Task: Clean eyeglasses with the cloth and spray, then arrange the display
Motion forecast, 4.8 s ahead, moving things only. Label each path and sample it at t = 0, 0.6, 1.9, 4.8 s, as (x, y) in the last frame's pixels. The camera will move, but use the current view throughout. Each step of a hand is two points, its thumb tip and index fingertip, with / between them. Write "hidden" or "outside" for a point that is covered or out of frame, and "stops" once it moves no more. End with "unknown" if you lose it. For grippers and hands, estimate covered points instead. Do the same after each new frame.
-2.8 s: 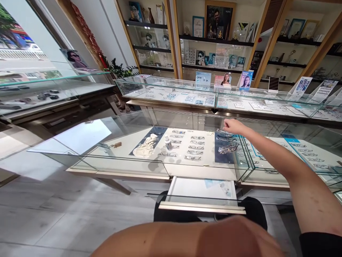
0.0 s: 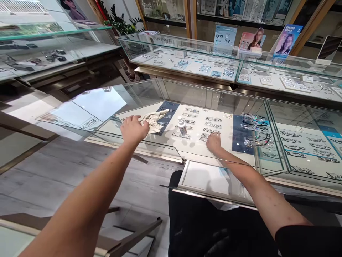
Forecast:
first bunch of thin-framed eyeglasses: (208, 138) (203, 154) (215, 131) (228, 134)
second bunch of thin-framed eyeglasses: (212, 128) (212, 128) (212, 128) (209, 138)
right hand: (207, 140)/(207, 140) (205, 157)/(204, 157) (223, 133)/(221, 132) (205, 141)/(206, 139)

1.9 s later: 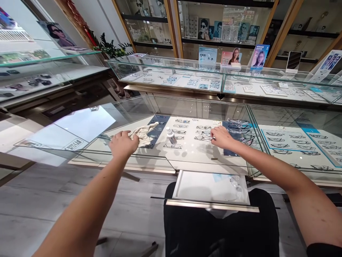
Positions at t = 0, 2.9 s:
first bunch of thin-framed eyeglasses: (206, 138) (219, 140)
second bunch of thin-framed eyeglasses: (203, 132) (201, 146)
right hand: (213, 139)/(211, 138) (198, 150)/(198, 147)

